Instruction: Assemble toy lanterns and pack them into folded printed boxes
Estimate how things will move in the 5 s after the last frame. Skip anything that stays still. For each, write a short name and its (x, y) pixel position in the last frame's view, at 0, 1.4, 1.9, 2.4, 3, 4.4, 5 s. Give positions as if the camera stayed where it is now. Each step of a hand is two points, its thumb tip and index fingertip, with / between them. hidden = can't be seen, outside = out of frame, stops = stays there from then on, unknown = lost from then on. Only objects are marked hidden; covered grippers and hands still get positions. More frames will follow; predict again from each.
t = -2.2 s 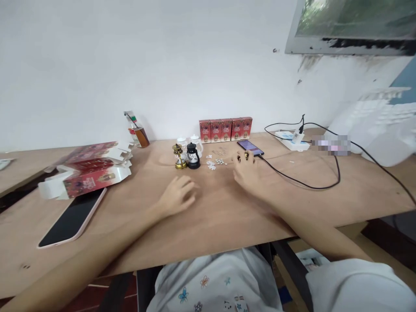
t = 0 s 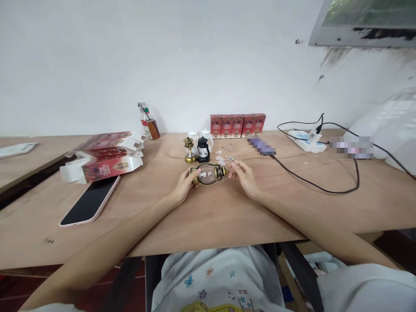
left hand: (201, 170)/(201, 173) (208, 176)/(204, 177) (194, 164)/(198, 169) (195, 165)/(197, 169) (195, 165)/(199, 169) (200, 168)/(199, 172) (208, 186)/(197, 168)
right hand: (232, 163)/(230, 170) (223, 180)/(223, 177) (257, 147)/(253, 153) (231, 145)/(229, 145) (227, 150)/(228, 148) (235, 149)/(231, 149) (210, 188)/(208, 169)

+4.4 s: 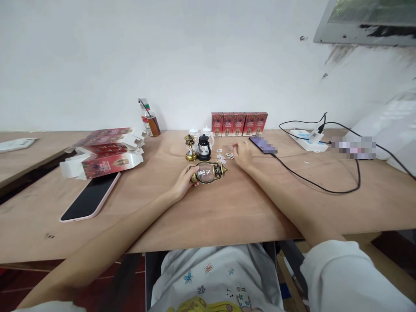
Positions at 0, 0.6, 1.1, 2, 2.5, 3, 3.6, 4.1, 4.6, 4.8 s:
gold toy lantern: (207, 172) (203, 177) (210, 177) (212, 181) (209, 181) (202, 177) stops
left hand: (201, 166)/(199, 170) (208, 184)/(198, 165) (207, 183)/(210, 177) (210, 183)/(213, 180) (213, 192)/(212, 170) (208, 183)/(203, 170) (206, 181)/(203, 170) (202, 181)/(199, 170) stops
right hand: (236, 148)/(232, 147) (210, 186)/(208, 167) (214, 182)/(210, 165) (218, 183)/(208, 169) (210, 189)/(205, 171) (218, 183)/(217, 175) (212, 176)/(212, 177) (230, 148)/(229, 151) (221, 149)/(220, 152) (223, 148)/(221, 146)

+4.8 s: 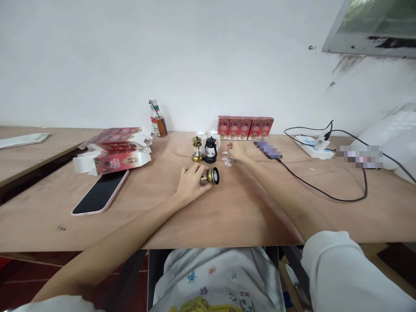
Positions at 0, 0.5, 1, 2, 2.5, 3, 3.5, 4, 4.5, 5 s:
right hand: (228, 150)/(226, 149) (222, 171)/(220, 171) (216, 178)/(214, 176) (219, 182)/(217, 176) (218, 180)/(219, 182) (229, 171)/(229, 172) (219, 176)/(218, 176) (218, 177)/(216, 178) (219, 179)/(220, 184) (219, 180)/(219, 183)

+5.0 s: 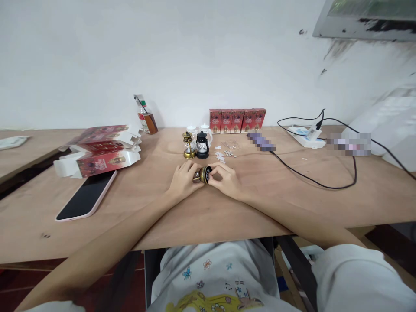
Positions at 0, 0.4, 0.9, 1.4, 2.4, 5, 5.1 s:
gold toy lantern: (201, 175) (200, 174) (200, 172) (200, 172) (201, 172) (184, 155) (184, 155)
left hand: (204, 180)/(200, 172) (203, 179)/(200, 170) (201, 178)/(200, 169) (201, 178)/(200, 168) (201, 173)/(201, 165) (205, 176)/(207, 176) (202, 174)/(205, 176)
right hand: (211, 176)/(211, 179) (209, 173)/(209, 175) (210, 171)/(210, 173) (211, 172)/(210, 174) (212, 176)/(207, 178) (230, 149)/(228, 153) (228, 150)/(227, 152)

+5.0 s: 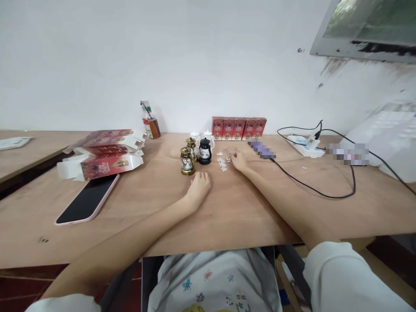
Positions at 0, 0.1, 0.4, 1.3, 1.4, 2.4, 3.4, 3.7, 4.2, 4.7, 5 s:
left hand: (207, 182)/(209, 183) (204, 180)/(206, 182) (204, 180)/(204, 182) (204, 180)/(203, 181) (204, 180)/(203, 181) (204, 179)/(205, 180) (208, 178)/(205, 175) (208, 178)/(205, 176) (208, 178)/(207, 173) (208, 178)/(209, 170) (208, 178)/(209, 169)
right hand: (231, 156)/(229, 160) (229, 156)/(228, 159) (225, 158)/(227, 158) (226, 159)/(224, 161) (227, 159)/(226, 161) (231, 156)/(232, 154) (209, 171)/(204, 160) (209, 170)/(205, 159) (209, 168)/(208, 156) stops

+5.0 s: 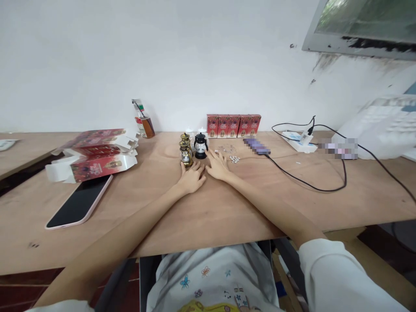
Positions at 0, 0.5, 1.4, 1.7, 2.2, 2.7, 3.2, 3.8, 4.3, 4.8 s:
red printed folded box: (213, 126) (213, 126) (213, 128) (214, 128) (229, 131) (205, 175) (204, 175) (199, 172) stops
left hand: (204, 176)/(205, 167) (204, 176)/(205, 167) (204, 177)/(205, 168) (204, 177)/(205, 168) (206, 176)/(205, 169) (189, 164)/(196, 161) (196, 176)/(198, 166) (191, 169)/(197, 167) stops
right hand: (207, 166)/(204, 151) (222, 140)/(221, 128) (215, 132)/(214, 120) (211, 134)/(211, 119) (244, 140)/(252, 124) (223, 166)/(219, 157) (225, 164)/(216, 161) (217, 179)/(213, 159) (217, 184)/(213, 158) (217, 183)/(213, 159)

